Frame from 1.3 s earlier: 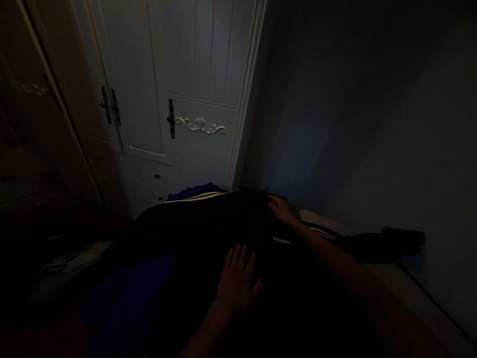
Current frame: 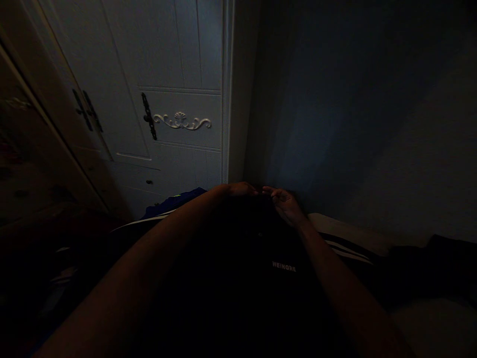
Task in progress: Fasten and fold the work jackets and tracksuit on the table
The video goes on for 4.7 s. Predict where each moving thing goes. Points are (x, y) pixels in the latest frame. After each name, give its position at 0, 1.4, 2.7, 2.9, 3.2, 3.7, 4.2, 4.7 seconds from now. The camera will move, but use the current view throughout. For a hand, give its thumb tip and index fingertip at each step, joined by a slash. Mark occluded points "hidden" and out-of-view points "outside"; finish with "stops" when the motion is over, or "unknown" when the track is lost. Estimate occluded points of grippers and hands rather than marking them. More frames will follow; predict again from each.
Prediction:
left hand: (255, 194)/(255, 200) (254, 207)/(256, 205) (260, 209)/(262, 203) (254, 196)/(258, 199) (256, 198)/(260, 195) (257, 201)/(265, 197) (257, 198)/(263, 196) (262, 199)/(263, 193)
right hand: (271, 197)/(271, 197) (266, 204)/(263, 204) (271, 190)/(267, 189) (271, 197)/(265, 189) (272, 204)/(265, 196) (268, 198)/(266, 199) stops

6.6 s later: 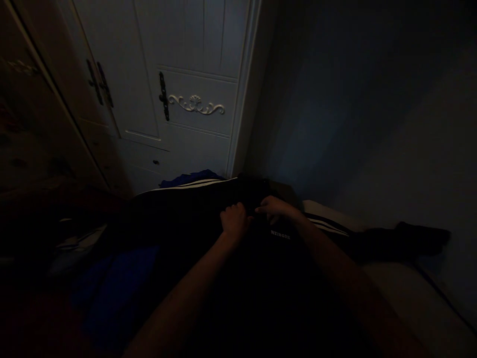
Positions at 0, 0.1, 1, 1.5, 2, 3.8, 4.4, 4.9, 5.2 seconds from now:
black jacket with white sleeve stripes: (249, 271) (249, 270) (245, 271) (243, 269) (245, 269) (244, 273) (238, 288) (235, 287) (235, 290)
left hand: (251, 218)/(240, 211) (250, 218)/(240, 210) (244, 216)/(240, 214) (245, 220)/(242, 220) (245, 221)/(242, 221) (244, 227)/(242, 222) (215, 337)/(227, 314) outside/(212, 339) outside/(215, 348)
right hand: (253, 212)/(261, 213) (254, 212)/(262, 215) (250, 211)/(246, 210) (248, 212)/(245, 212) (248, 217)/(248, 222) (246, 217)/(249, 220) (244, 222)/(245, 215) (252, 213)/(255, 219) (252, 241)/(257, 238)

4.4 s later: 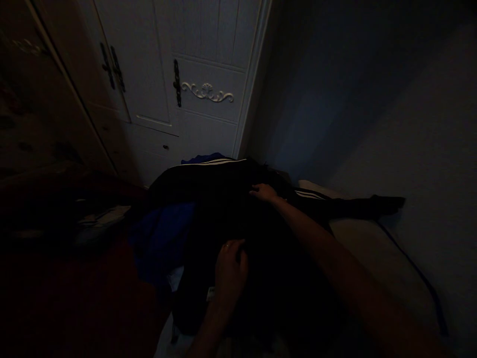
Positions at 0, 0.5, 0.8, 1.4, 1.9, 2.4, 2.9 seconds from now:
black jacket with white sleeve stripes: (250, 234) (248, 233) (248, 234) (254, 232) (256, 236) (257, 240) (260, 245)
left hand: (240, 251)/(245, 241) (231, 270)/(234, 260) (237, 277)/(236, 266) (238, 308)/(241, 310) outside outside outside
right hand: (251, 193)/(251, 188) (258, 184)/(260, 190) (259, 203)/(263, 203) (259, 311)/(267, 316) (270, 317)/(270, 327) outside outside

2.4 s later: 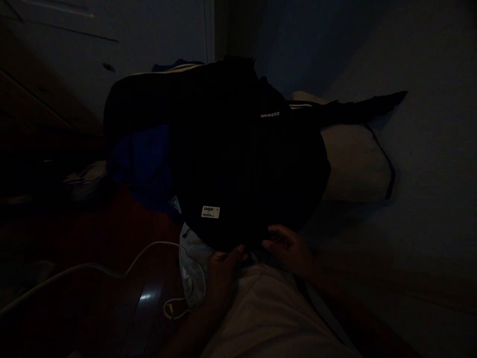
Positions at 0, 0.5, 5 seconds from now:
black jacket with white sleeve stripes: (244, 154) (247, 153) (250, 142)
left hand: (243, 246)/(241, 249) (257, 249)/(257, 260) (203, 100)/(197, 87)
right hand: (262, 242)/(262, 234) (268, 248)/(266, 237) (233, 110)/(241, 103)

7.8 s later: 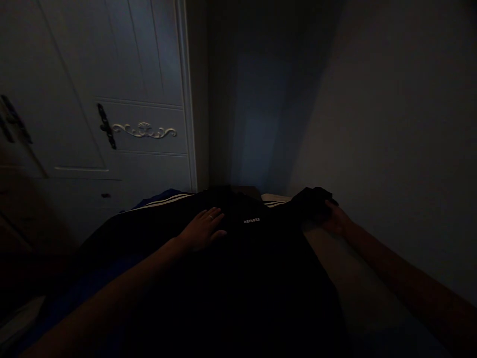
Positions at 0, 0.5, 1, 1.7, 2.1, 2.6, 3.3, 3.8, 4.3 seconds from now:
black jacket with white sleeve stripes: (230, 264) (229, 261) (231, 257) (234, 255) (235, 251) (235, 254) (233, 261) stops
left hand: (224, 233)/(223, 215) (237, 218)/(229, 209) (250, 213)/(248, 203) (243, 201)/(246, 198) (240, 199)/(242, 197) (252, 202)/(261, 193) (255, 217)/(255, 216) (271, 224)/(277, 223) (271, 197)/(271, 198)

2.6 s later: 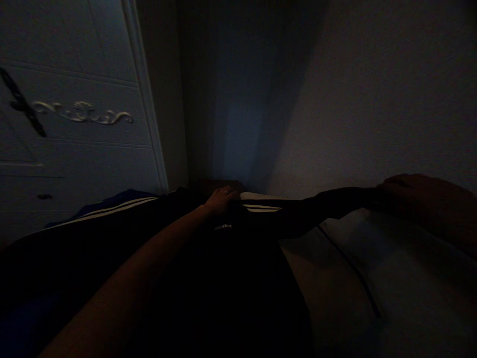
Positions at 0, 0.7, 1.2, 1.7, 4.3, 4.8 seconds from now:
black jacket with white sleeve stripes: (200, 273) (199, 282) (196, 285) (199, 288) (181, 332) (190, 313)
left hand: (228, 205)/(238, 193) (230, 223)/(230, 221) (247, 230)/(254, 228) (248, 200)/(249, 200) outside outside
right hand: (386, 200)/(380, 195) (368, 246)/(345, 240) (336, 278)/(315, 268) (343, 310)/(329, 289) (215, 355)/(203, 338) (235, 239)/(239, 226)

